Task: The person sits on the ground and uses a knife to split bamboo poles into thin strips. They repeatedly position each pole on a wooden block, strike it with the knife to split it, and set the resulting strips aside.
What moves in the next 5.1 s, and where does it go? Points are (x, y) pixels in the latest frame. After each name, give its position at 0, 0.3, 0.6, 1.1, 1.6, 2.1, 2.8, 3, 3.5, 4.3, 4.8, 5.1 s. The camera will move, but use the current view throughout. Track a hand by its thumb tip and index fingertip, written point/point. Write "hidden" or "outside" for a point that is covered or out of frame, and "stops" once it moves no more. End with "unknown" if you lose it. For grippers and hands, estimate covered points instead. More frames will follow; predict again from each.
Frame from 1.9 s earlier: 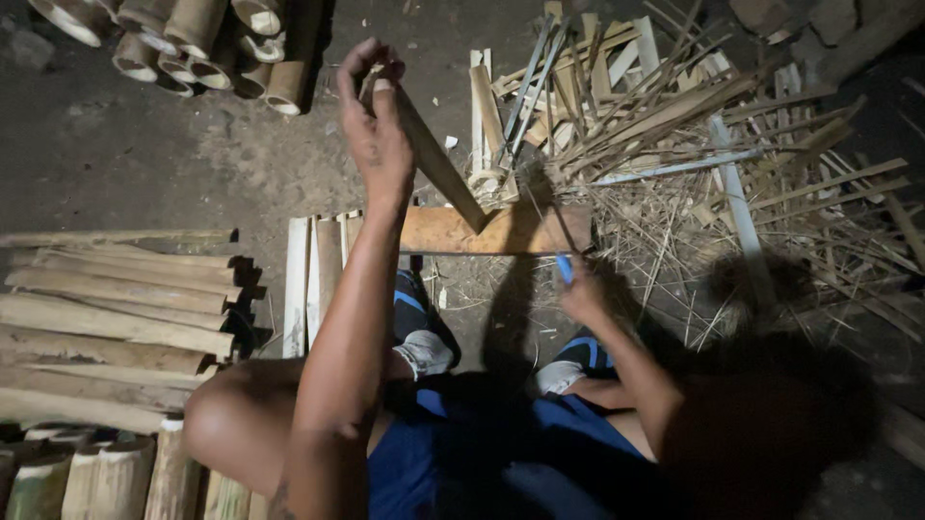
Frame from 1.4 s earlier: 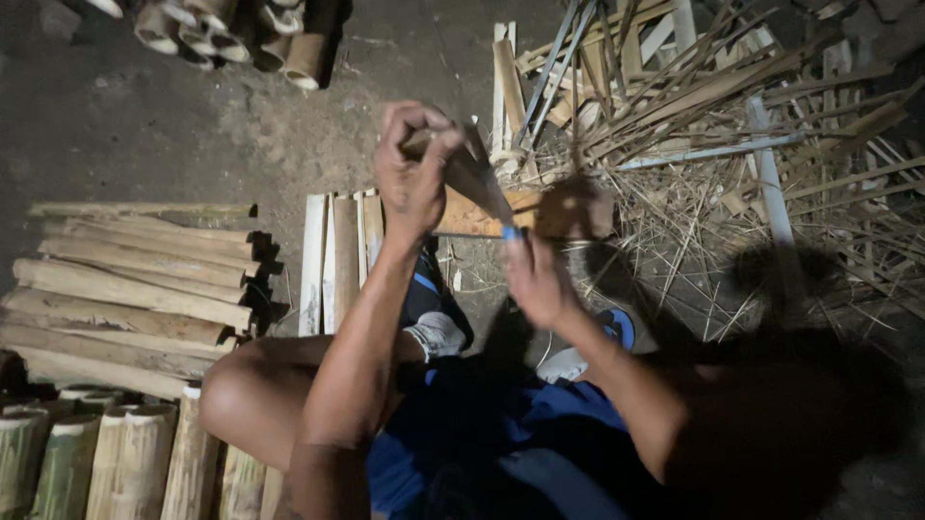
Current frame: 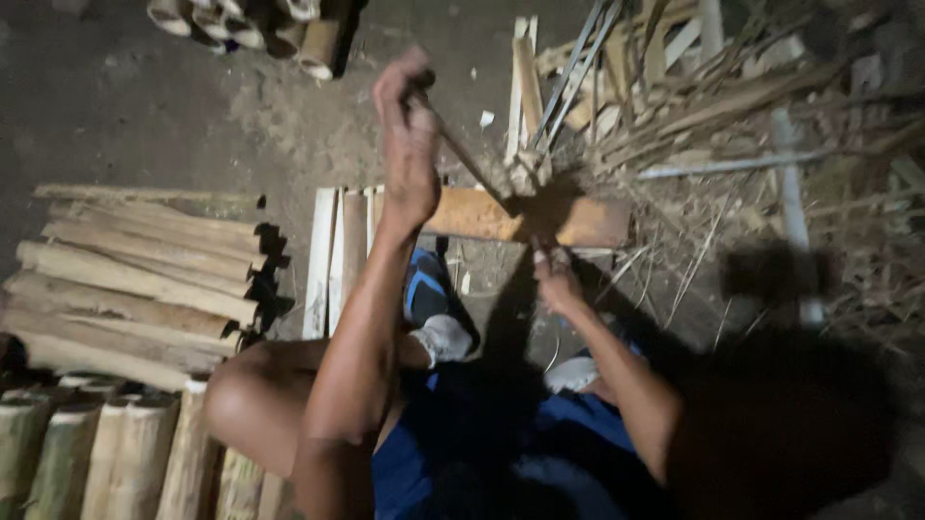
machete with blue handle: (532, 224) (498, 182) (531, 226) (488, 161) (536, 221) (544, 218) (538, 197) (493, 177) (541, 243) (519, 215) (542, 223) (499, 185)
split bamboo slat: (460, 152) (477, 149) (471, 151) (469, 140) (451, 118) (494, 115) (483, 137) (462, 165) (460, 189) (463, 166) (473, 153) (450, 145)
left hand: (424, 115)/(418, 63) (465, 108)/(453, 91) (454, 93)/(438, 84) (442, 76)/(425, 73) (468, 136)/(449, 113) (493, 141)/(465, 128) (491, 153)/(482, 141) (422, 123)/(430, 101) (403, 129)/(419, 139) (449, 122)/(404, 85) (457, 117)/(403, 93) (441, 112)/(381, 115)
right hand: (536, 254)/(540, 267) (529, 257)/(522, 266) (536, 255)/(538, 272) (514, 224)/(511, 238) (540, 252)/(539, 275) (553, 258)/(551, 279) (551, 251)/(545, 269) (520, 251)/(516, 259) (539, 268)/(542, 282) (542, 260)/(541, 272) (543, 259)/(545, 277) (532, 241)/(532, 246)

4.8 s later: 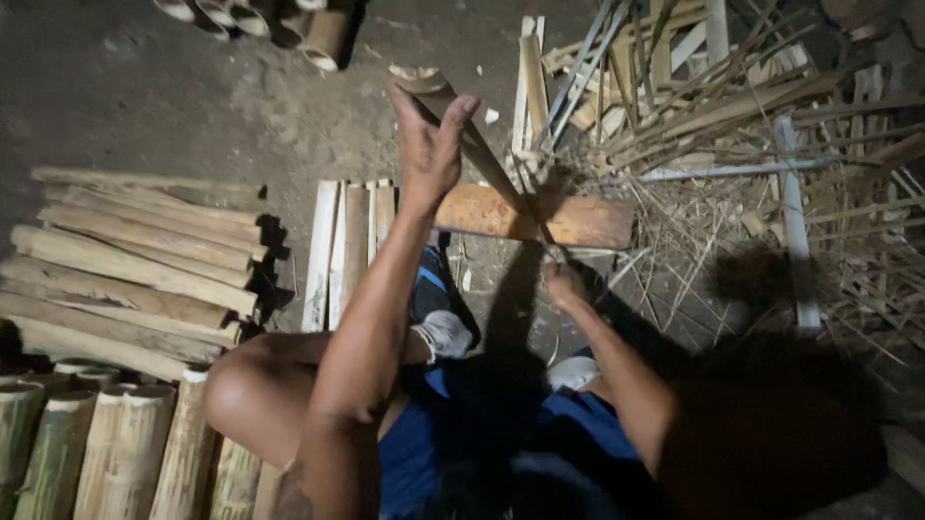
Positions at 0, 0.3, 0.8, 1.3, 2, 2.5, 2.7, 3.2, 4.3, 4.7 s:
machete with blue handle: (538, 220) (497, 181) (536, 218) (453, 193) (292, 264) (308, 271) (306, 269) (351, 179) (640, 145) (628, 158)
split bamboo slat: (474, 147) (451, 138) (455, 121) (337, 111) (159, 243) stops
split bamboo slat: (356, 246) (356, 246) (356, 246) (356, 246) (356, 246) (352, 279) (345, 280) (288, 157) (583, 190) (588, 181)
left hand: (462, 110)/(408, 83) (445, 104)/(384, 104) (475, 131)/(437, 119) (386, 172)/(343, 169) (207, 266)/(148, 317) (331, 312)/(324, 312) (337, 313)/(327, 308) (326, 211)/(290, 199) (606, 236)/(603, 156) (606, 229)/(596, 158)
right hand: (538, 255)/(539, 274) (528, 237)/(527, 243) (541, 249)/(538, 276) (492, 247)/(493, 267) (365, 300)/(382, 309) (371, 317)/(388, 318) (368, 318)/(382, 317) (402, 270)/(408, 255) (645, 284)/(651, 242) (648, 274)/(669, 245)

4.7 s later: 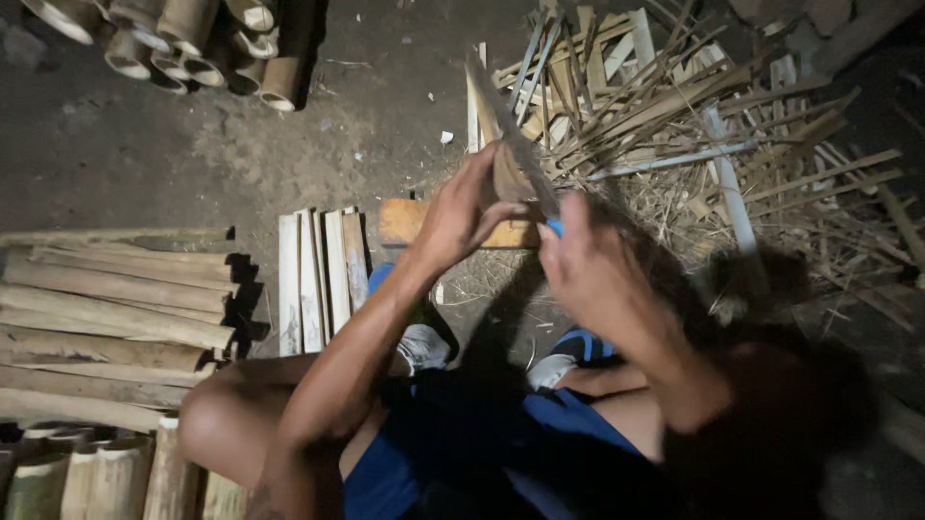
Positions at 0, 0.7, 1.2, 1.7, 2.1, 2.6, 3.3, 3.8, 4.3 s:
machete with blue handle: (517, 144) (510, 110) (480, 163) (485, 206) (484, 218) (512, 176) (485, 224) (495, 232) (510, 211)
split bamboo slat: (510, 176) (512, 166) (519, 167) (556, 177) (435, 135) (455, 66) (439, 90) (399, 160) (444, 168)
left hand: (520, 214)/(497, 150) (506, 195)/(470, 118) (448, 52)/(434, 41) (466, 141)/(453, 145) (422, 118)/(437, 98) (458, 55)/(442, 20) (424, 65)/(411, 26) (341, 102)/(314, 77) (421, 109)/(410, 103)
right hand: (553, 245)/(568, 217) (569, 222)/(583, 189) (538, 202)/(548, 179) (519, 227)/(521, 196) (475, 245)/(485, 235) (498, 207)/(518, 184) (499, 243)/(511, 232) (512, 273)/(524, 248) (539, 263)/(544, 258)

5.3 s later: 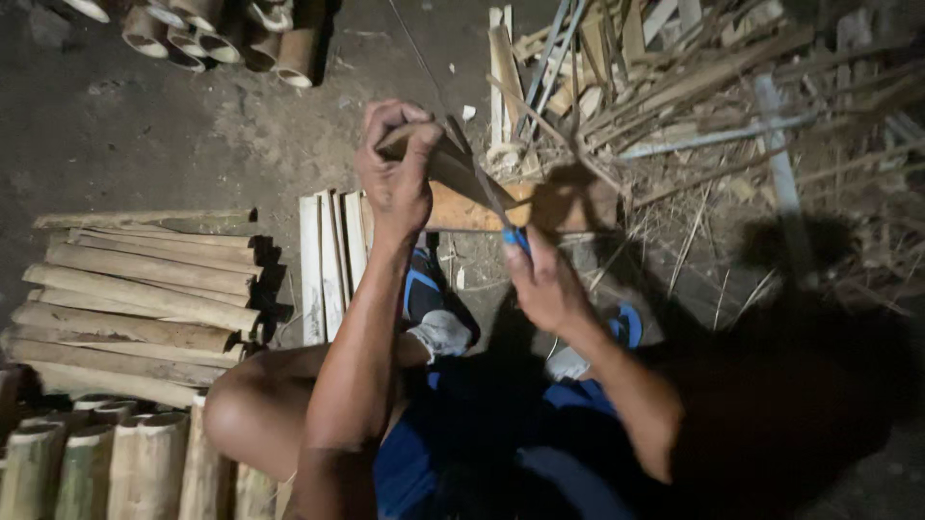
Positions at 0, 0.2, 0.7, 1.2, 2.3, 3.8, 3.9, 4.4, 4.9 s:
machete with blue handle: (470, 159) (529, 218) (486, 191) (486, 177) (520, 214) (533, 214) (532, 213) (443, 161) (504, 213)
split bamboo slat: (455, 169) (453, 158) (444, 168) (445, 156) (457, 155) (433, 113) (437, 123) (426, 167) (428, 180)
left hand: (435, 130)/(427, 123) (422, 118)/(415, 109) (396, 116)/(386, 105) (431, 113)/(406, 113) (452, 108)/(435, 112) (459, 141)/(449, 123) (468, 151)/(459, 137) (358, 120)/(381, 109) (356, 113)/(385, 126)
right hand: (516, 249)/(521, 247) (530, 254)/(537, 258) (510, 252)/(517, 241) (510, 242)/(519, 238) (521, 249)/(529, 263) (541, 255)/(540, 274) (540, 256)/(540, 276) (494, 241)/(497, 239) (511, 238)/(517, 244)

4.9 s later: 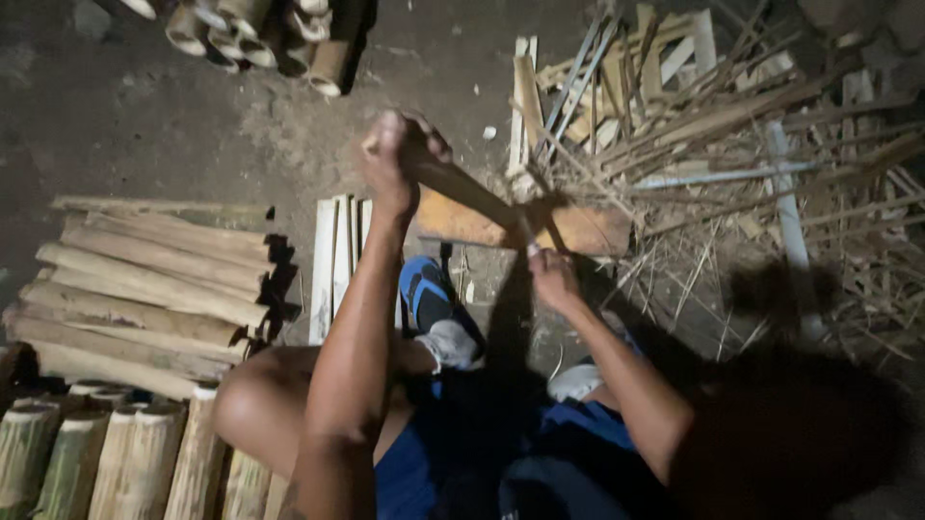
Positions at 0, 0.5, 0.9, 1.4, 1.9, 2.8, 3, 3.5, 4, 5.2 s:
machete with blue handle: (520, 220) (518, 220) (536, 218) (520, 212) (526, 221) (393, 227) (357, 254) (307, 265) (325, 271) (585, 144)
split bamboo slat: (455, 183) (456, 175) (460, 160) (476, 151) (457, 145) (264, 208) (224, 247) (154, 274) (128, 294) hidden
pale split bamboo slat: (322, 270) (322, 270) (322, 270) (322, 270) (322, 270) (322, 270) (322, 270) (322, 270) (241, 323) (536, 173)
left hand: (391, 113)/(417, 127) (382, 95)/(411, 108) (446, 114)/(416, 77) (480, 113)/(427, 83) (431, 91)/(361, 86) (339, 246)/(310, 255) (292, 268)/(267, 284) (219, 293)/(187, 315) (310, 324)/(294, 318) (544, 198)/(524, 132)
right hand: (526, 245)/(531, 251) (527, 256)/(534, 253) (540, 256)/(543, 277) (526, 247)/(528, 264) (526, 240)/(529, 255) (441, 271)/(453, 287) (408, 290)/(424, 302) (371, 300)/(389, 305) (386, 316)/(404, 320) (595, 264)/(602, 219)

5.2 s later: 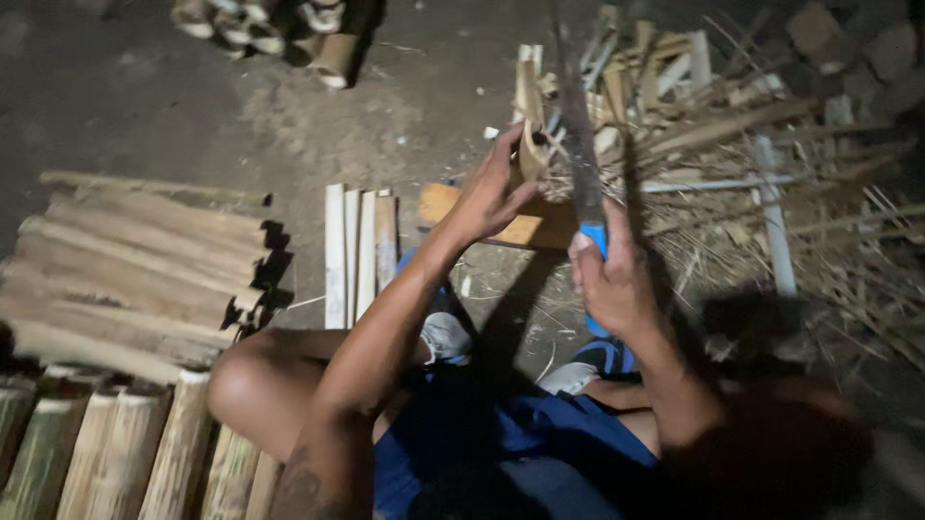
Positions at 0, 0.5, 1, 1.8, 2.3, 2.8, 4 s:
machete with blue handle: (578, 130) (600, 127) (597, 135) (588, 138) (538, 144) (524, 178) (544, 178)
pale split bamboo slat: (532, 152) (579, 185) (589, 182) (580, 163) (558, 172) (554, 169) (526, 55)
left hand: (539, 185)/(523, 120) (578, 219)/(580, 154) (583, 212)/(577, 149) (571, 216)/(551, 148) (545, 53)/(514, 47) (516, 112)/(489, 122) (523, 49)/(506, 13)
right hand: (585, 244)/(592, 202) (605, 242)/(614, 210) (606, 246)/(623, 222) (608, 222)/(620, 203) (587, 204)/(595, 178) (558, 207)/(566, 176) (541, 216)/(555, 192)

